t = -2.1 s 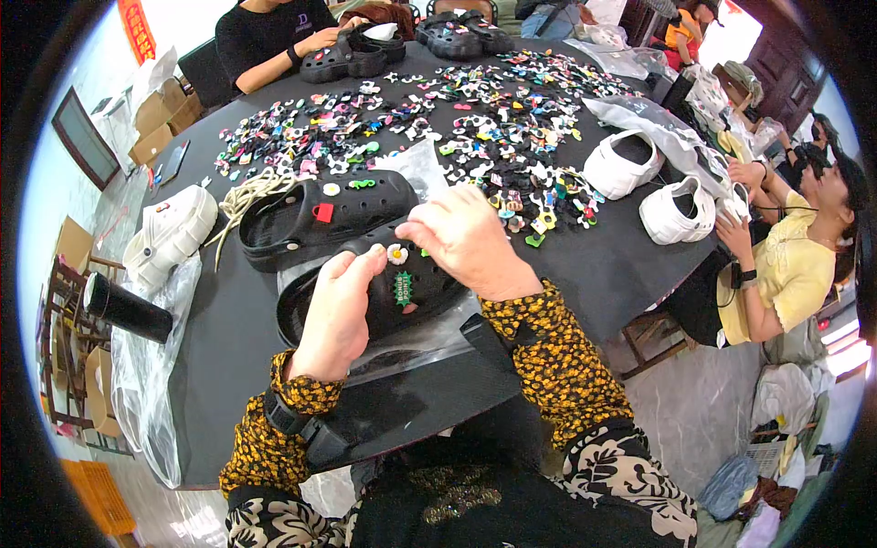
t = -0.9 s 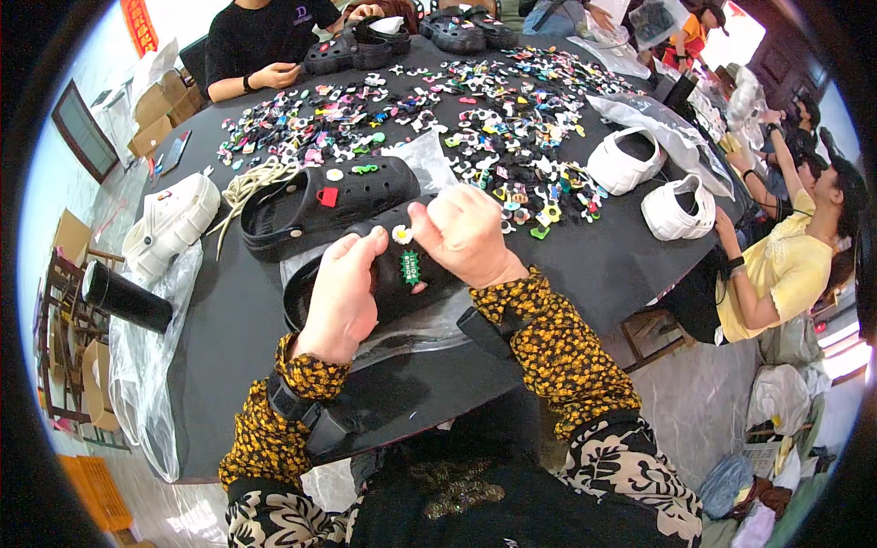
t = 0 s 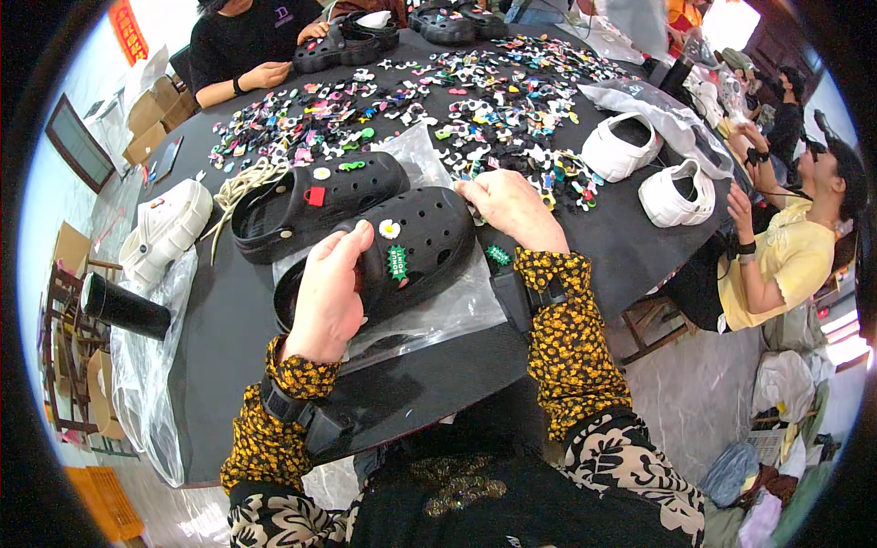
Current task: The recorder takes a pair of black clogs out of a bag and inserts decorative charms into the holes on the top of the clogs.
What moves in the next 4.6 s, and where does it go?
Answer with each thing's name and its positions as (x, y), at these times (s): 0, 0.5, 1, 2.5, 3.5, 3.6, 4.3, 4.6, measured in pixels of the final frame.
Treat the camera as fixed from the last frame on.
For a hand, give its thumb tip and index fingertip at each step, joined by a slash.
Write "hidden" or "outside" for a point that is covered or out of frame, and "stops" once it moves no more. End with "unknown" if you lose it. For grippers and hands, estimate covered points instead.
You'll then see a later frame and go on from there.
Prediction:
right hand: (462, 185)/(478, 200) (427, 181)/(425, 176) (415, 213)/(405, 208) (506, 166)/(507, 163) (504, 260)/(502, 244) (505, 258)/(504, 244) (506, 220)/(508, 211) (474, 200)/(472, 192)

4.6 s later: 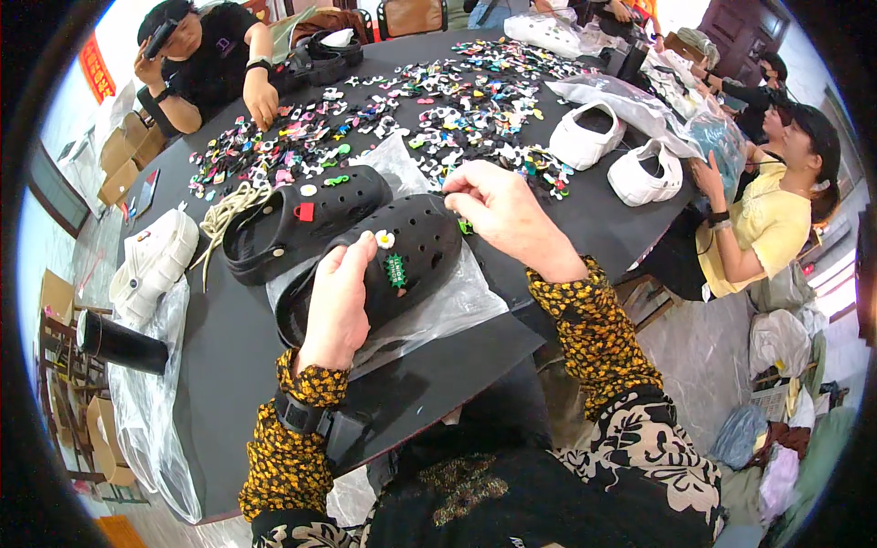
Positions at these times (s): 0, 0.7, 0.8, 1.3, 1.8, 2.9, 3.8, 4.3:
green spiky charm with white lettering: (396, 271) (410, 291) (413, 293) (417, 297) (420, 303) (435, 311) (417, 292) (419, 296)
green spiky charm with white lettering: hidden (420, 201) (419, 202) (421, 204) (431, 211) (413, 218) (419, 200) (412, 208)
left hand: (365, 235)/(378, 241) (396, 262)/(404, 250) (399, 260)/(406, 250) (405, 267)/(412, 253) (411, 271)/(419, 251) (423, 285)/(423, 279) (403, 261)/(410, 250) (407, 267)/(412, 265)
right hand: (456, 200)/(454, 192) (441, 194)/(436, 188) (442, 197)/(437, 191) (442, 204)/(439, 199) (458, 226)/(446, 215) (449, 251)/(426, 228) (439, 197)/(429, 192) (447, 222)/(426, 211)

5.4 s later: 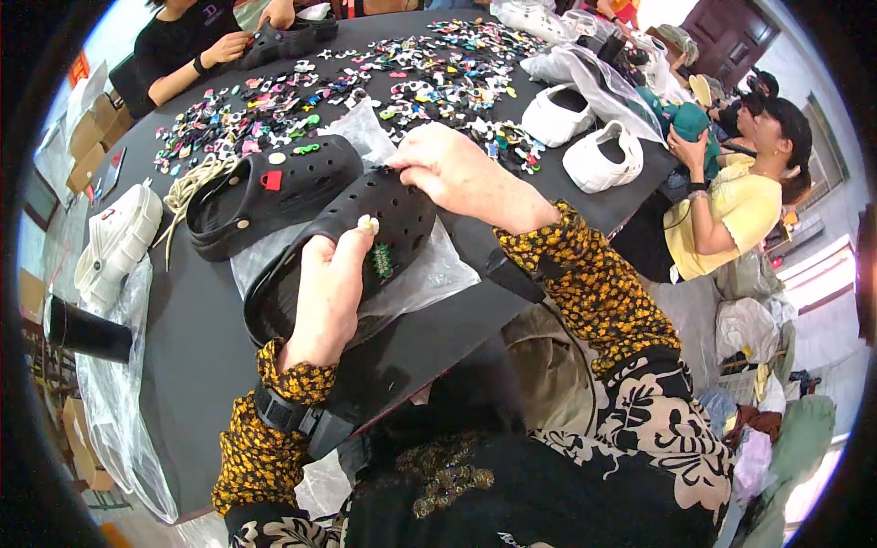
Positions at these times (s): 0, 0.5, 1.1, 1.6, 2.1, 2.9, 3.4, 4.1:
black clog with daisy and green charms: (349, 244) (359, 249) (368, 246) (364, 247) stops
green spiky charm with white lettering: (382, 260) (384, 266) (396, 281) (400, 288) (383, 271) (386, 270) stops
green spiky charm with white lettering: hidden hidden (403, 169) (407, 175) (416, 196) (403, 199) stops
left hand: (370, 226)/(378, 215) (353, 202)/(369, 198) (367, 248)/(371, 239) (368, 256)/(378, 240) (351, 219)/(362, 208) unknown
right hand: (408, 182)/(396, 168) (411, 172)/(406, 166) (427, 170)/(420, 163) (434, 180)/(428, 171) (434, 205)/(433, 192) (421, 229)/(415, 211) (427, 220)/(426, 210) (423, 232)/(415, 207)

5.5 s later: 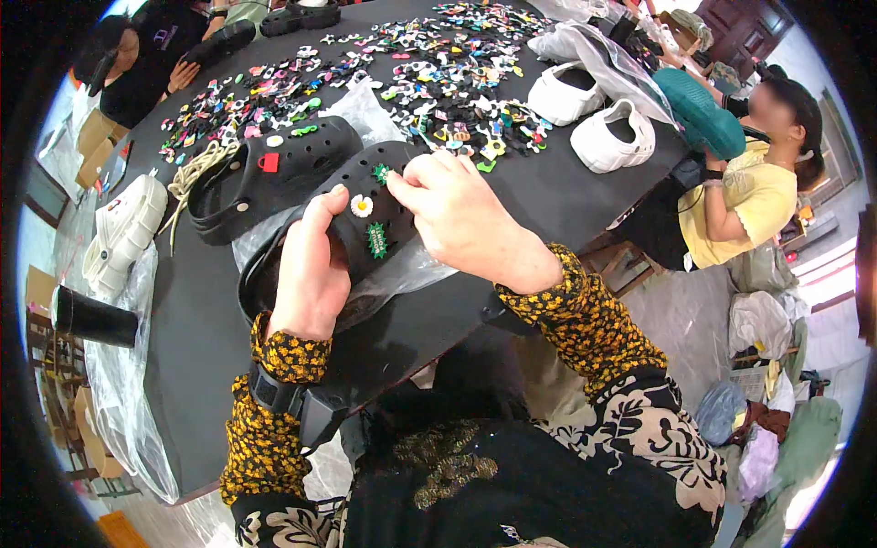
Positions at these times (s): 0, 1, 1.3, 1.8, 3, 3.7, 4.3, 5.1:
green spiky charm with white lettering: (377, 240) (367, 228) hidden hidden hidden hidden hidden (393, 190)
left hand: (338, 189)/(356, 186) (336, 205)/(348, 227) (339, 212)/(353, 237) (354, 216)/(367, 228) (333, 206)/(339, 204) (343, 200)/(344, 205) (348, 213)/(346, 242) (342, 204)/(348, 230)
right hand: (417, 212)/(400, 187) (369, 241)/(364, 206) (370, 240)/(367, 217) (374, 241)/(378, 233) (373, 239)/(370, 233) (391, 199)/(403, 193) (382, 209)/(366, 190) (370, 192)/(369, 180)

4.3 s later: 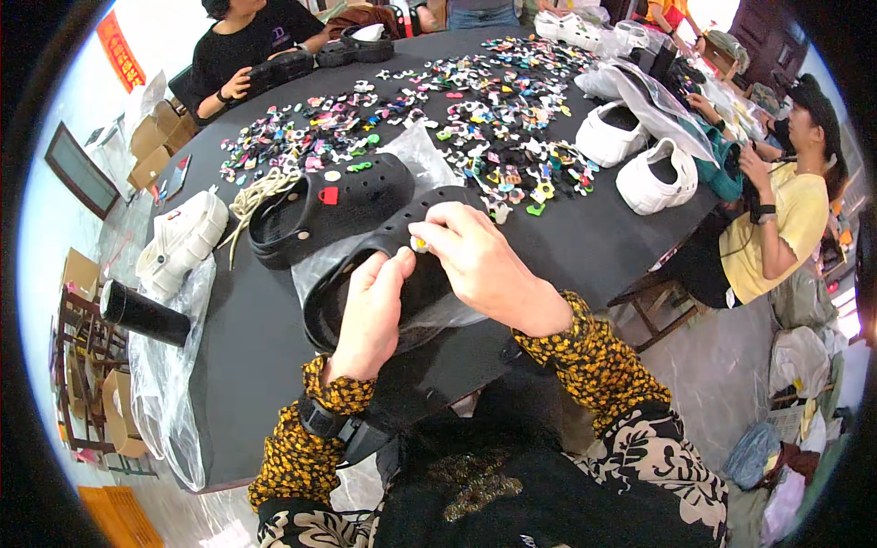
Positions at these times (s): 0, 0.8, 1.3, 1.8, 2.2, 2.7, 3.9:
black clog with red, daisy and green charms: (329, 205) (329, 205) (329, 205) (329, 205) (341, 198) (338, 202) (296, 178)
green spiky charm with white lettering: hidden (448, 231) (452, 197) (455, 164) (457, 140) (436, 172) hidden
left hand: (406, 251)/(403, 277) (401, 241)/(405, 265) (355, 268)/(364, 246) (281, 227)/(296, 217) (291, 194)/(299, 191) (323, 175)/(330, 181) (301, 195)/(313, 180)
right hand: (437, 249)/(423, 231) (426, 232)/(426, 220) (506, 205)/(494, 193) (516, 198)/(500, 186) (459, 137)/(443, 125) (435, 162)/(423, 157) (319, 151)/(361, 150)

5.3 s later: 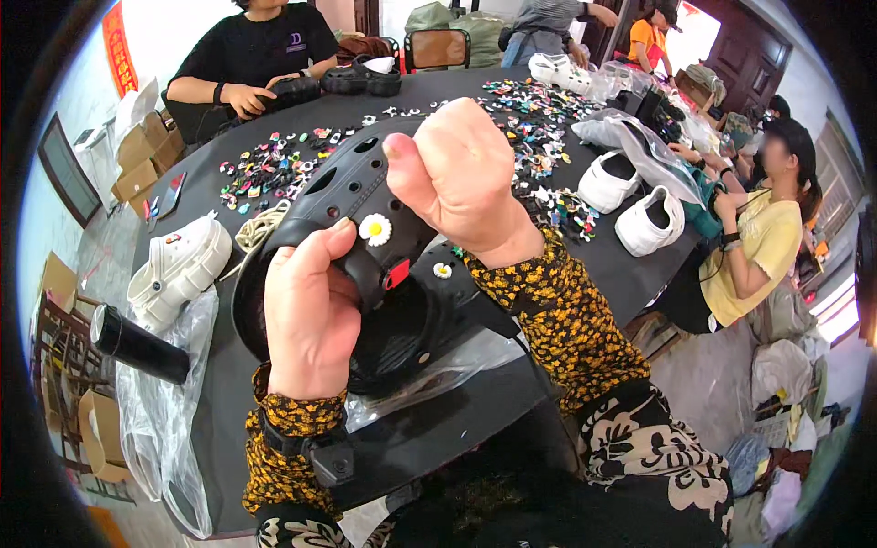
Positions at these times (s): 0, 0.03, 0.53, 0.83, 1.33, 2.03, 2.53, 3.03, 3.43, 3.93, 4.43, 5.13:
black clog with red, daisy and green charms: (343, 233) (345, 233) (339, 229) (331, 244) (331, 239) (342, 243) (312, 237) (330, 240) (369, 259) (409, 233) (432, 252) (509, 235)
left hand: (341, 227)/(344, 212) (343, 227)/(347, 209) (365, 232)/(368, 209) (358, 231)/(356, 217) (357, 229)/(358, 213) (366, 219)/(369, 207) (349, 214)/(345, 198) (406, 248)/(393, 227) (411, 297)/(389, 275) (452, 300)/(442, 277) (451, 323)/(439, 299) (613, 230)/(599, 206)
right hand: (387, 141)/(422, 161) (390, 140)/(423, 161) (403, 152)/(423, 163) (368, 205)/(404, 209) (374, 209)/(416, 218) (405, 170)/(426, 189) (413, 180)/(438, 189) (415, 210)/(418, 231) (444, 260)/(445, 278) (459, 252)/(456, 268) (490, 253)/(460, 247) (539, 200)/(510, 195)

